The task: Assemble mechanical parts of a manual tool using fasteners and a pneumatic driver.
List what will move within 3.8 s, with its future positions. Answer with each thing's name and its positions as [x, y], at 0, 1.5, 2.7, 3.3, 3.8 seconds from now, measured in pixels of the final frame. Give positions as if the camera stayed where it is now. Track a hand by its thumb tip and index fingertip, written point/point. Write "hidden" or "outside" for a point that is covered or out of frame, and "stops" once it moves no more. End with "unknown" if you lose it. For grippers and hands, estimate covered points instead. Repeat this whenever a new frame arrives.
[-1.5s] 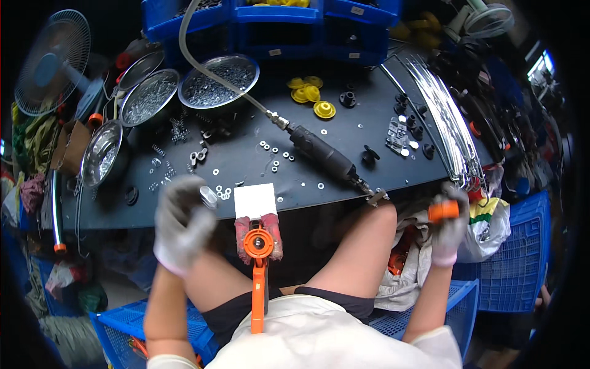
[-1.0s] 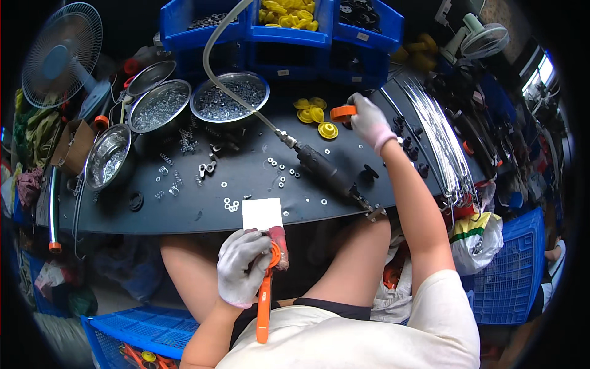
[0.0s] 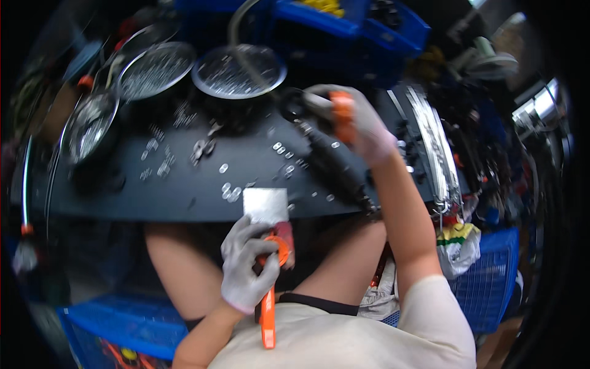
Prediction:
orange-handled tool with long metal rod: [269, 292] [263, 294] [269, 293] [263, 299] [261, 300]
orange plastic cup ring: [343, 117] [276, 245] [282, 249] [273, 249] [276, 247]
black plastic ring: [293, 104] [272, 246] [278, 248] [272, 248] [270, 249]
black four-hole disc: [356, 113] [356, 113] [375, 108] [276, 233] [279, 244]
left hand: [273, 259]/[272, 249] [275, 266]/[263, 224] [293, 269]/[273, 223] [296, 264]/[266, 223] [294, 265]/[268, 225]
right hand: [312, 100]/[306, 101] [300, 222]/[295, 206] [364, 112]/[370, 103] [297, 253]/[278, 245] [302, 264]/[280, 255]

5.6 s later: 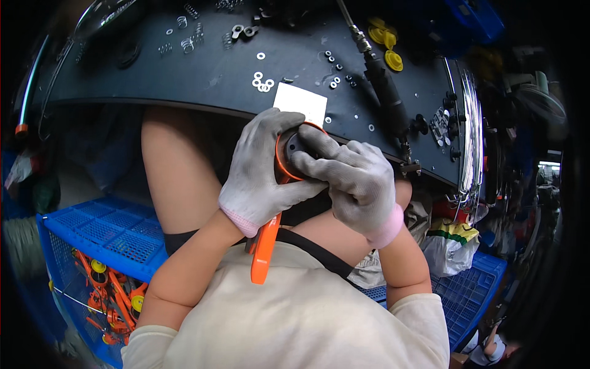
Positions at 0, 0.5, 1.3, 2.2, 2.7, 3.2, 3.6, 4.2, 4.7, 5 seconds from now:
orange plastic cup ring: [301, 151] [306, 156] [309, 158] [319, 152] [320, 153] [317, 152] [313, 153] [316, 149] [315, 146] [309, 144]
black four-hole disc: [299, 148] [308, 155] [312, 157] [319, 153] [320, 154] [320, 150] [315, 151] [314, 146] [312, 146] [307, 145]
black pneumatic driver: [387, 99] [428, 126] [454, 163] [451, 134] [449, 91] [462, 151] [452, 171] [427, 79] [438, 78] [494, 112]
right hand: [335, 178]/[303, 162] [436, 106]/[436, 90] [503, 193]/[505, 121] [482, 114]/[458, 36] [500, 121]/[477, 6] [489, 172]/[502, 106] [485, 183]/[503, 113] [394, 86]/[363, 40] [430, 72]/[399, 10] [486, 78]/[444, 44]

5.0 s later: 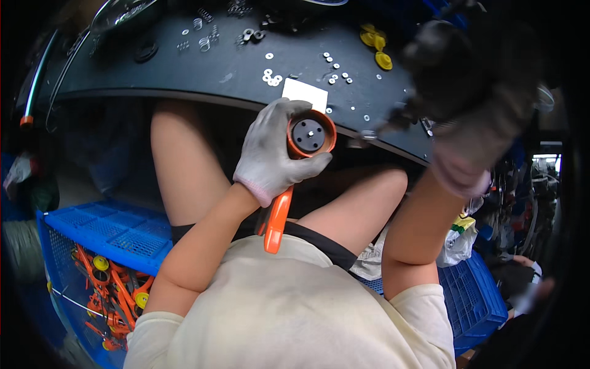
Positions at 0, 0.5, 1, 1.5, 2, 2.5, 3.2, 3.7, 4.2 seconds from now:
orange-handled tool with long metal rod: [285, 192] [281, 177] [287, 178] [287, 178] [287, 178] [287, 178] [287, 178] [287, 178] [272, 199]
orange plastic cup ring: [311, 135] [294, 135] [294, 138] [306, 141] [306, 141] [306, 141] [306, 141] [306, 141] [311, 146]
black four-hole disc: [309, 135] [293, 136] [293, 139] [301, 144] [301, 144] [301, 144] [301, 144] [301, 144] hidden
black pneumatic driver: [452, 74] [373, 91] [374, 97] stops
yellow plastic cap: [383, 61] [383, 61] [383, 61] [383, 61] [379, 60] [402, 90] [375, 143] [362, 124] [320, 136]
small metal washer: hidden hidden hidden hidden hidden [257, 78] [312, 126] [317, 132] hidden
left hand: [323, 157]/[305, 113] [252, 158]/[247, 142] [275, 170]/[271, 162] [256, 170]/[252, 167] [248, 81]/[254, 73] [245, 83]/[249, 74] [299, 119]/[300, 114] [298, 143]/[308, 129] [319, 150]/[329, 124]
right hand: [444, 54]/[414, 36] [369, 110]/[378, 98] [275, 179]/[277, 176] [362, 163]/[353, 157] [376, 66]/[383, 55] [400, 102]/[402, 85] [372, 161]/[368, 131] [350, 147]/[363, 115] [330, 89]/[337, 81]

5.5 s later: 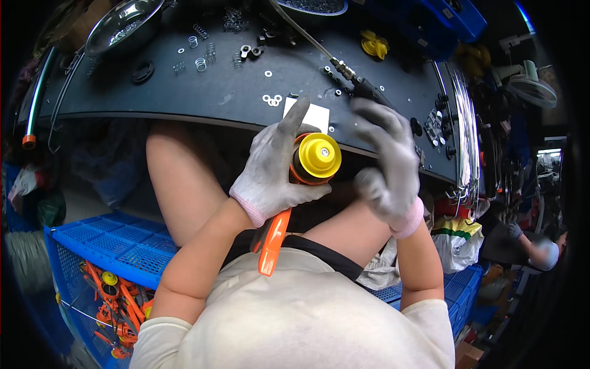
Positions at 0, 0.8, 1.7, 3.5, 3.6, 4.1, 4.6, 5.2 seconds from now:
orange-handled tool with long metal rod: [283, 212] [433, 330] [449, 282] hidden hidden hidden hidden hidden
orange plastic cup ring: [308, 164] [452, 358] [469, 291] hidden hidden hidden hidden hidden
left hand: [318, 183]/[303, 97] [231, 160]/[238, 148] [121, 108]/[132, 97] [94, 354]/[84, 343] [97, 352]/[89, 342] [162, 343]/[150, 315] [218, 296]/[245, 252] outside/[139, 5]
right hand: [343, 180]/[356, 124] outside/[459, 365] [468, 300]/[483, 289] [404, 270]/[396, 264] [448, 239]/[450, 227] [440, 282]/[457, 257] [431, 253]/[427, 241] [474, 165]/[456, 163]

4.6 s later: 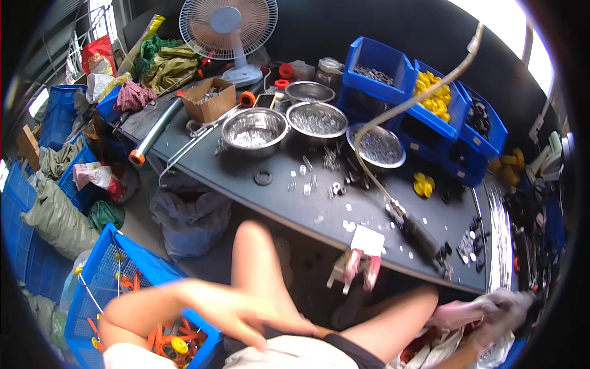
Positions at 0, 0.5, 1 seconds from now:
smartphone in yellowish case: [265, 101] [257, 107] [289, 72]
left hand: [280, 331]/[310, 310] [266, 112]/[251, 110] [307, 77]/[276, 66]
right hand: [443, 337]/[441, 328] [489, 266]/[475, 270] [425, 259]/[415, 245]

